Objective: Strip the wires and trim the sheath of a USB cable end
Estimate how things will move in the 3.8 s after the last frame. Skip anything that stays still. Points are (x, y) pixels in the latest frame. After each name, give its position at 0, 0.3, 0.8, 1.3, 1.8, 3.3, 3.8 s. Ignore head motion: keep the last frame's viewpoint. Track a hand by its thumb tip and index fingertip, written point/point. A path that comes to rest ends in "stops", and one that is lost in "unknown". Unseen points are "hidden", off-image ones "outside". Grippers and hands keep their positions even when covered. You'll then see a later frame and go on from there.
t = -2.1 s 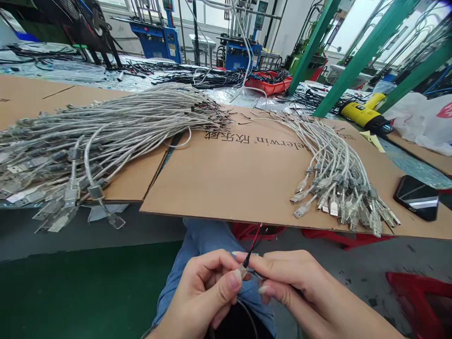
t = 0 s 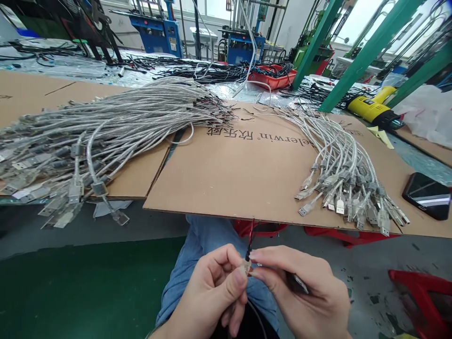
silver USB cable with exposed wires: (246, 266) (247, 267) (253, 289) (249, 283) (251, 290) (240, 268) (240, 265)
slim metal utility knife: (297, 282) (297, 293) (290, 279) (291, 285) (281, 274) (273, 300) (294, 273)
left hand: (249, 265)/(239, 280) (252, 267)/(240, 281) (258, 287)/(244, 304) (252, 283)/(239, 292) (251, 286)/(245, 305) (245, 263)/(240, 282) (239, 255)/(244, 283)
right hand: (255, 265)/(247, 266) (259, 268)/(250, 270) (250, 270)/(259, 301) (253, 270)/(253, 292) (251, 269)/(259, 298) (257, 267)/(246, 273) (253, 264)/(245, 261)

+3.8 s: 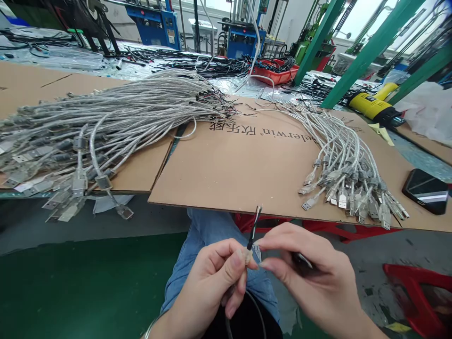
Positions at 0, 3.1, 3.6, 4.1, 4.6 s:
slim metal utility knife: (302, 262) hidden (313, 246) (286, 274) (272, 266)

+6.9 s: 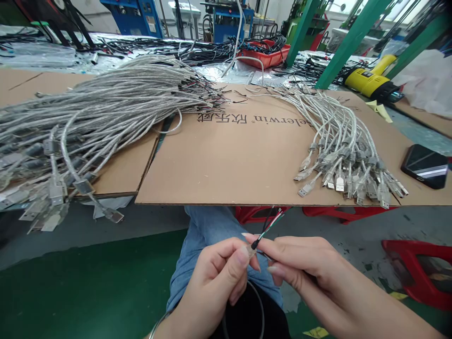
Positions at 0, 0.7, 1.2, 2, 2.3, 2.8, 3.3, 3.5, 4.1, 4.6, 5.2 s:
silver USB cable with exposed wires: (251, 252) (250, 253) (247, 252) (244, 249) (240, 240) (231, 239) (238, 235) (240, 236) (223, 253) (244, 268) (253, 275)
slim metal utility knife: (270, 260) (267, 259) (264, 258) (266, 257) (296, 238) (279, 258) (288, 258) (292, 262) (291, 212) (269, 291) (271, 291)
left hand: (247, 245)/(258, 274) (248, 247)/(256, 274) (246, 247)/(252, 275) (239, 237)/(246, 278) (239, 229)/(248, 262) (233, 223)/(243, 228) (228, 220)/(240, 218) (231, 221)/(242, 225) (223, 264)/(230, 273) (243, 284)/(234, 297) (244, 278)/(244, 296)
right hand: (265, 261)/(263, 287) (269, 259)/(259, 292) (267, 261)/(256, 296) (268, 260)/(241, 275) (256, 243)/(269, 256) (253, 264)/(250, 277) (262, 256)/(246, 275) (266, 257)/(248, 276) (259, 220)/(260, 188) (265, 292)/(228, 271) (274, 290)/(245, 309)

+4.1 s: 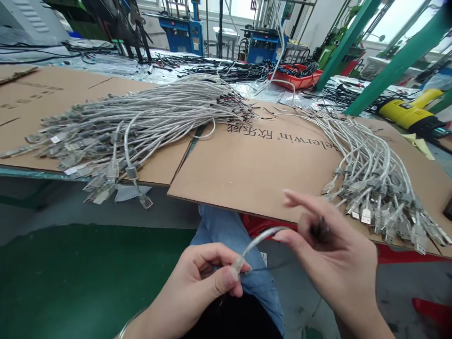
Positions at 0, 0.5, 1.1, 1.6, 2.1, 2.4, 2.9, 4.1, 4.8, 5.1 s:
silver USB cable with exposed wires: (244, 255) (261, 275) (268, 285) (269, 286) (248, 260) (261, 264) (268, 273) (267, 274) (264, 272) (263, 272)
slim metal utility knife: (319, 229) (288, 301) (288, 303) (287, 301) (313, 271) (320, 292) (284, 287) (280, 287) stops
left hand: (244, 265)/(248, 276) (258, 291)/(249, 300) (258, 286)/(258, 303) (265, 290)/(256, 302) (252, 273)/(241, 280) (263, 277)/(249, 283) (263, 283)/(256, 292) (270, 288)/(256, 297) (263, 283)/(257, 293) (262, 285)/(257, 296)
right hand: (284, 231)/(290, 201) (284, 301)/(250, 272) (293, 302)/(261, 314) (295, 308)/(259, 314) (309, 229)/(306, 238) (311, 252)/(281, 250) (291, 289)/(262, 298) (287, 290)/(257, 296) (287, 294)/(262, 306) (285, 289)/(256, 291)

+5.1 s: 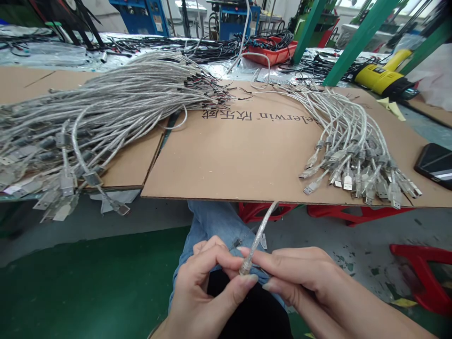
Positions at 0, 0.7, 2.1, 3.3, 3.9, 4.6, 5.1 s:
slim metal utility knife: (262, 270) (263, 272) (262, 273) (258, 273) (261, 264) (261, 265) (254, 262)
left hand: (249, 271)/(243, 285) (249, 272)/(241, 285) (251, 275)/(247, 297) (250, 278)/(246, 288) (250, 278)/(248, 294) (249, 277)/(248, 294) (246, 268)/(251, 284)
right hand: (270, 272)/(242, 281) (270, 274)/(238, 283) (270, 272)/(244, 296) (257, 275)/(228, 289) (259, 261)/(237, 284) (262, 265)/(257, 307) (256, 264)/(247, 310)

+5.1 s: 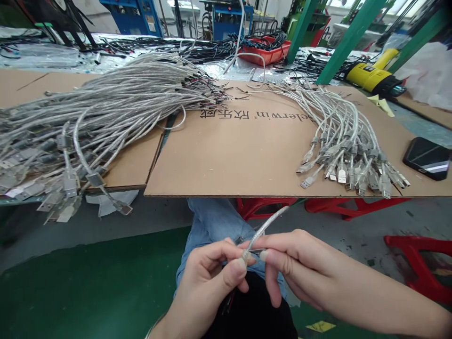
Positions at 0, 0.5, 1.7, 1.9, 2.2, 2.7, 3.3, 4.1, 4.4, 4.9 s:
silver USB cable with exposed wires: (249, 250) (249, 250) (250, 249) (250, 250) (251, 249) (251, 251) (252, 254) (258, 246) (259, 247) (261, 254)
slim metal utility knife: (257, 251) (265, 260) (261, 250) (261, 250) (261, 250) (260, 254) (261, 255) (308, 259) (310, 259) (305, 260)
left hand: (250, 256)/(255, 271) (248, 257)/(253, 274) (248, 260)/(253, 266) (248, 260)/(253, 263) (249, 260)/(254, 263) (250, 261)/(255, 265) (248, 258)/(251, 262) (261, 255)/(251, 270) (263, 255)/(254, 271) (267, 266)/(256, 278)
right hand: (259, 252)/(253, 294) (261, 258)/(258, 293) (267, 253)/(255, 285) (267, 254)/(264, 289) (267, 253)/(263, 288) (263, 253)/(249, 281) (262, 260)/(236, 272) (263, 249)/(265, 253) (262, 251)/(265, 255) (266, 247)/(266, 268)

